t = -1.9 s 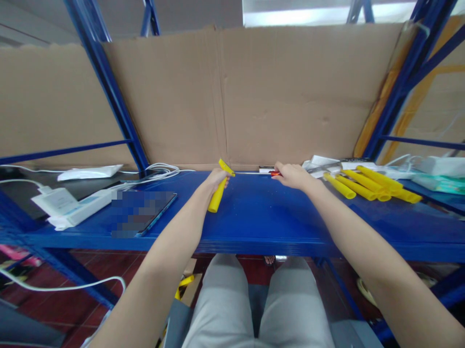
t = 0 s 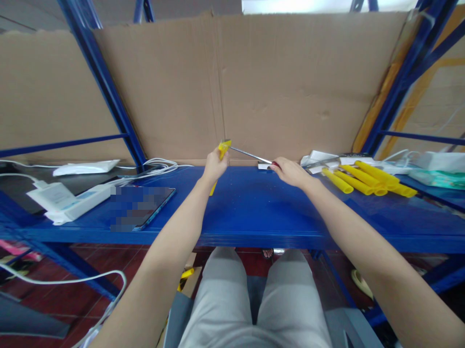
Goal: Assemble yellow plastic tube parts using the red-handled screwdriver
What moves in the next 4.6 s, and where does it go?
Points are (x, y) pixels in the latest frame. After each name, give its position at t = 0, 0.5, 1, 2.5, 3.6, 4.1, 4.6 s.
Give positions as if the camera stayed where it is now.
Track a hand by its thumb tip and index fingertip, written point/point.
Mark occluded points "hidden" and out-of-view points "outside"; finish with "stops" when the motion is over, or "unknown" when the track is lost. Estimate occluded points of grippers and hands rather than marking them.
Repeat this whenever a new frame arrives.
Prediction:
red-handled screwdriver: (271, 162) (271, 163) (272, 164) (275, 161) (274, 167) (274, 176) (274, 181)
left hand: (226, 153)/(227, 153) (227, 154)/(230, 149) (229, 153)/(230, 147) (230, 151)/(230, 145) (230, 155)/(231, 155) (232, 160)/(229, 166) (231, 169)/(231, 171)
right hand: (271, 166)/(272, 166) (271, 167)/(272, 166) (270, 168)/(272, 169) (275, 166)/(276, 163) (275, 170)/(276, 172) (273, 181)/(277, 182) (271, 183)/(276, 186)

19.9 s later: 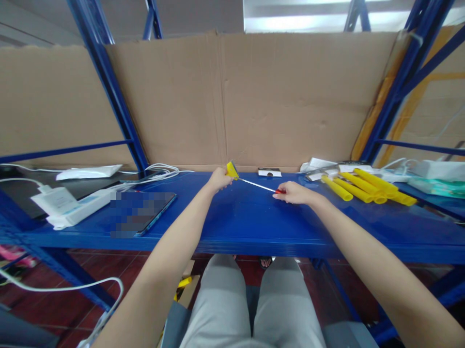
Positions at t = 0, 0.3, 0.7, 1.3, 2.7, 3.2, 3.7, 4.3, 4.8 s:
yellow plastic scraper: (230, 174) (228, 172) (227, 170) (226, 170) (232, 175) (235, 178) (238, 180) (242, 182) (246, 181)
left hand: (231, 179)/(233, 182) (230, 178)/(231, 180) (228, 175)/(229, 177) (229, 173)/(229, 175) (233, 181)/(234, 183) (236, 183)/(236, 186) (239, 186)/(239, 189) (246, 185)/(244, 185) (250, 183)/(252, 180)
right hand: (273, 195)/(279, 198) (273, 192)/(277, 194) (271, 191)/(272, 190) (270, 190)/(272, 194) (276, 196)/(277, 196) (271, 195)/(272, 192) (259, 187)/(263, 190) (259, 183)/(258, 183) (254, 179)/(252, 182)

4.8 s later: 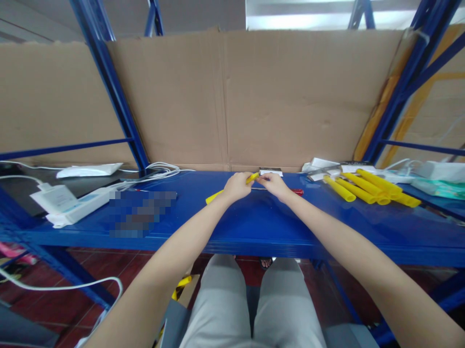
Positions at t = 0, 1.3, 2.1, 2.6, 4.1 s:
right hand: (256, 179)/(253, 182) (256, 176)/(258, 175) (287, 178)/(286, 182) (287, 180)/(286, 182) (281, 180)/(276, 181)

